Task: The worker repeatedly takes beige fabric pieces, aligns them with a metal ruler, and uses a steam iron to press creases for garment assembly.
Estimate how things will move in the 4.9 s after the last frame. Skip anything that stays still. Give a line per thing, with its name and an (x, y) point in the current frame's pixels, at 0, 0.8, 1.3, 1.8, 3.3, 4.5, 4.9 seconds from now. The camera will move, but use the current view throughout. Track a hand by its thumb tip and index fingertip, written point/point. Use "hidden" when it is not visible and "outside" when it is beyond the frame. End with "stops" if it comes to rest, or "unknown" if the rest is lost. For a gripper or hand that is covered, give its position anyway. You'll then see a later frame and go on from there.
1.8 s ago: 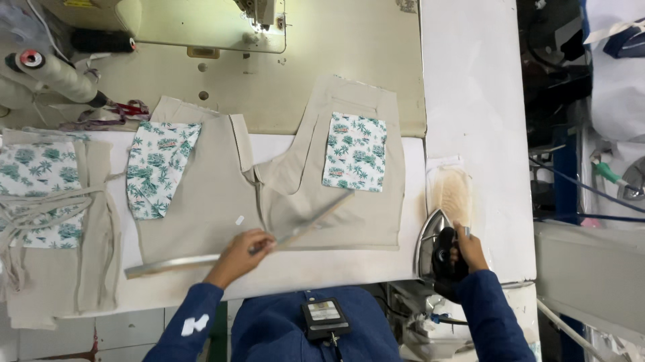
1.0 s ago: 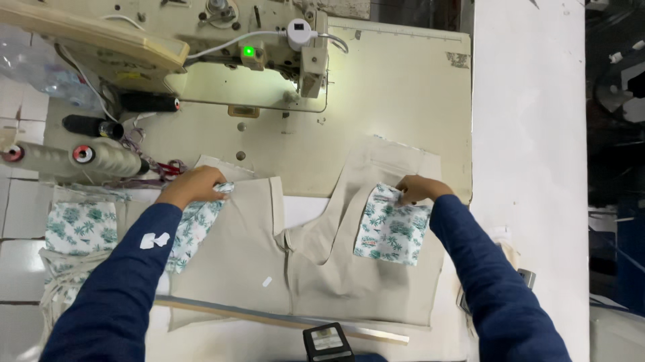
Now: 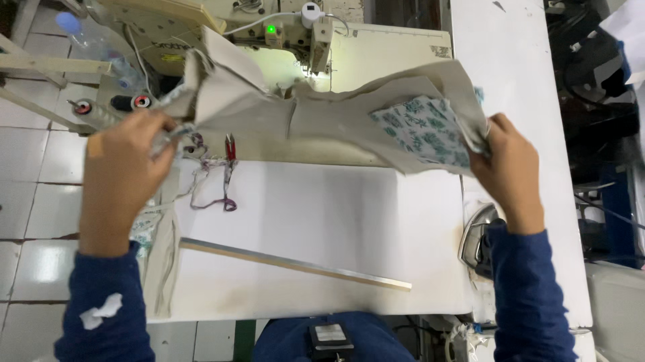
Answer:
black steam iron: (481, 244) (481, 244) (481, 244) (481, 244) (481, 244) (442, 232) (445, 286)
beige shorts piece with floral pockets: (302, 113) (322, 225) (294, 275) (293, 238) (343, 235) (332, 233) (336, 234)
left hand: (180, 142)/(178, 128) (233, 284)/(237, 281) (160, 216)/(167, 219) (198, 187)/(189, 180) (284, 256)/(281, 246) (303, 273)/(280, 271) (310, 271)/(288, 260)
right hand: (476, 158)/(475, 142) (407, 271)/(388, 250) (473, 202)/(476, 208) (414, 187)/(411, 172) (468, 258)/(494, 251) (442, 208)/(449, 228) (438, 260)/(453, 281)

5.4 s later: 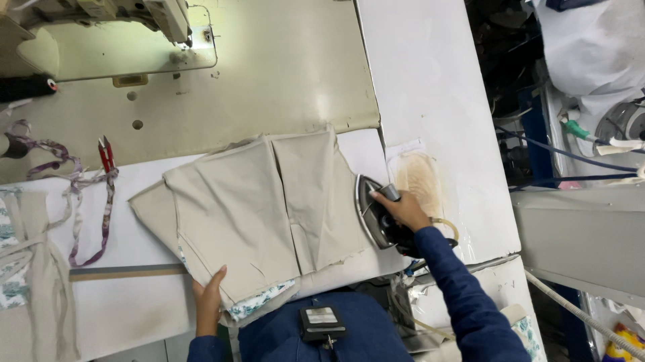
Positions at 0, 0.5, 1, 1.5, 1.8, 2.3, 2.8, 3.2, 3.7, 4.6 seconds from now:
black steam iron: (381, 214) (429, 198) (431, 207) stops
long metal ruler: (141, 270) (141, 270) (141, 270) (141, 270) (141, 270) (141, 270) (249, 252) (271, 250) stops
beige shorts piece with floral pockets: (252, 221) (298, 191) (314, 188) (338, 304) outside outside hidden hidden hidden outside
beige fabric tie strip: (22, 256) (22, 256) (22, 256) (22, 256) (22, 256) (22, 256) (22, 256) (22, 256) (35, 258) outside
left hand: (224, 271)/(207, 265) (330, 238)/(304, 203) (260, 255)/(260, 246) (244, 249)/(247, 242) (277, 254)/(279, 244) (221, 252)/(219, 241) (134, 330)/(135, 321) outside outside (259, 295)/(262, 296)
right hand: (374, 194)/(389, 210) (405, 215)/(431, 201) (336, 237)/(346, 239) (373, 360)/(378, 343) outside outside (217, 279)/(219, 283) (32, 304)/(54, 295) (75, 261)/(89, 252) outside

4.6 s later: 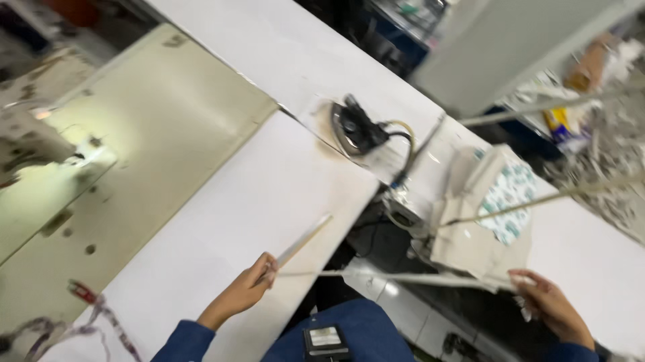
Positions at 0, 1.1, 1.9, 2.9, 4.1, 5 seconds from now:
beige shorts piece with floral pockets: hidden hidden outside outside (249, 239) (182, 254)
beige fabric tie strip: (393, 278) (528, 189) hidden hidden hidden hidden
left hand: (276, 278)/(280, 277) (296, 242)/(294, 233) outside (198, 320)/(202, 312) (257, 330)/(255, 329) outside
right hand: (515, 284)/(513, 284) (408, 276)/(404, 269) (239, 302)/(221, 298) (210, 303)/(206, 315) (324, 134)/(324, 138) (302, 174)/(315, 180)

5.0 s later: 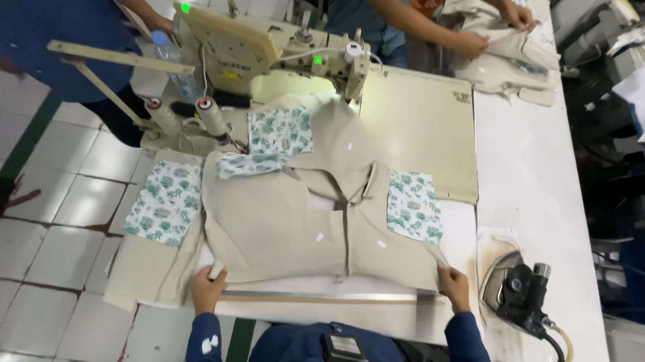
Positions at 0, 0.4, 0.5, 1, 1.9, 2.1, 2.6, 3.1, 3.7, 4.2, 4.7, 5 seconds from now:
black steam iron: (516, 293) (516, 293) (516, 293) (516, 293) (516, 293) (516, 293) (521, 289) (505, 312) (444, 309) (401, 303) (389, 303) (365, 291)
long metal ruler: (328, 299) (328, 299) (328, 299) (364, 313) (328, 270) (329, 270) (340, 271) (344, 271) (342, 269) (346, 271) (344, 275) (339, 273)
beige shorts piece with floral pockets: (324, 206) (322, 218) (321, 217) (326, 227) stops
left hand: (222, 263)/(222, 272) (206, 272)/(203, 277) (202, 276)/(197, 275) (342, 310)/(337, 309) (401, 297)/(406, 294) (409, 294)/(406, 293) (411, 293)/(415, 295) (412, 290)/(414, 294) (385, 286)/(380, 283) (336, 290)/(341, 282) (344, 278)/(340, 282) (339, 273)/(335, 275)
right hand: (440, 262)/(443, 277) (433, 271)/(443, 278) (436, 277)/(448, 271) (410, 317)/(406, 311) (424, 294)/(428, 290) (422, 296)/(426, 289) (478, 283)/(487, 276) (503, 283)/(507, 304) (430, 317)/(433, 309) (386, 310)/(396, 306) (374, 307)/(384, 305) (346, 304)/(359, 298)

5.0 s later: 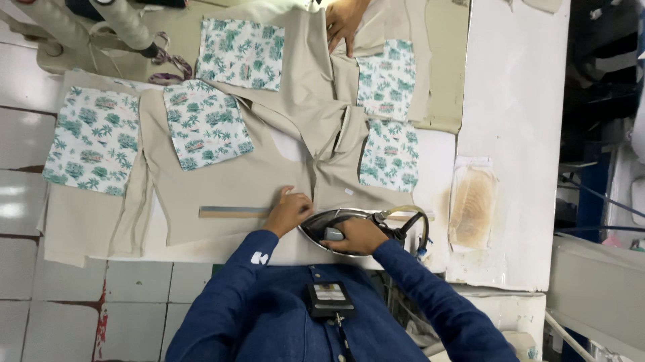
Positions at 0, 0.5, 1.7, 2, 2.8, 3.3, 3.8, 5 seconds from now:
black steam iron: (341, 232) (329, 237) (251, 239) (246, 239) (204, 241) (163, 246) (351, 249) (474, 224)
long metal ruler: (312, 214) (310, 221) (307, 217) (307, 217) (307, 217) (307, 217) (310, 218) (296, 249)
beige shorts piece with floral pockets: (297, 165) (297, 165) (290, 167) (287, 167) (295, 166) (295, 166) (295, 166) (283, 151)
left hand: (313, 212)/(309, 214) (286, 226)/(280, 226) (196, 235)/(191, 236) (176, 236)/(172, 238) (115, 260)/(109, 256) (70, 286)/(65, 281) (278, 216)/(282, 207) (202, 121)/(195, 105)
right hand: (321, 246)/(334, 237) (310, 249)/(323, 241) (229, 249)/(251, 242) (223, 250)/(246, 242) (169, 260)/(201, 246) (120, 276)/(155, 265) (342, 237)/(350, 247) (269, 113)/(277, 85)

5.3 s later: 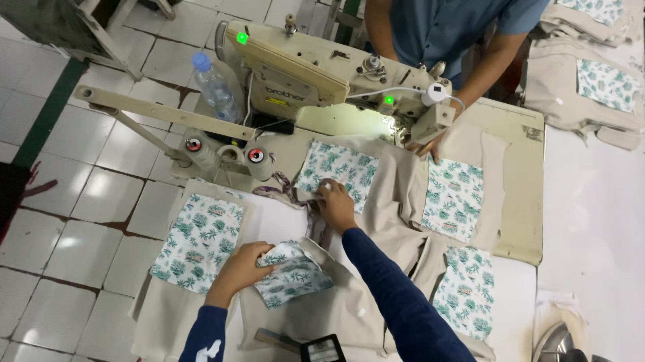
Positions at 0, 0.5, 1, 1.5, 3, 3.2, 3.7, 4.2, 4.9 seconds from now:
long metal ruler: (282, 342) (282, 342) (282, 342) (282, 342) (282, 342) (282, 342) (282, 342) outside (352, 340)
beige shorts piece with floral pockets: (363, 256) (368, 280) (399, 307) (411, 311) (373, 249) (374, 250) (376, 252) (377, 277) (377, 277)
left hand: (275, 264)/(277, 254) (316, 287)/(309, 289) (364, 333)/(362, 324) (424, 275)/(415, 246) (297, 281)/(267, 274) (277, 279)/(261, 283) (260, 279)/(253, 279) (326, 342)/(328, 327) (318, 322)/(309, 314)
right hand: (320, 199)/(319, 191) (372, 191)/(371, 197) (411, 328)/(411, 306) outside (458, 304)/(473, 296) (455, 293)/(459, 290) (515, 311)/(505, 313) outside (397, 341)/(391, 334)

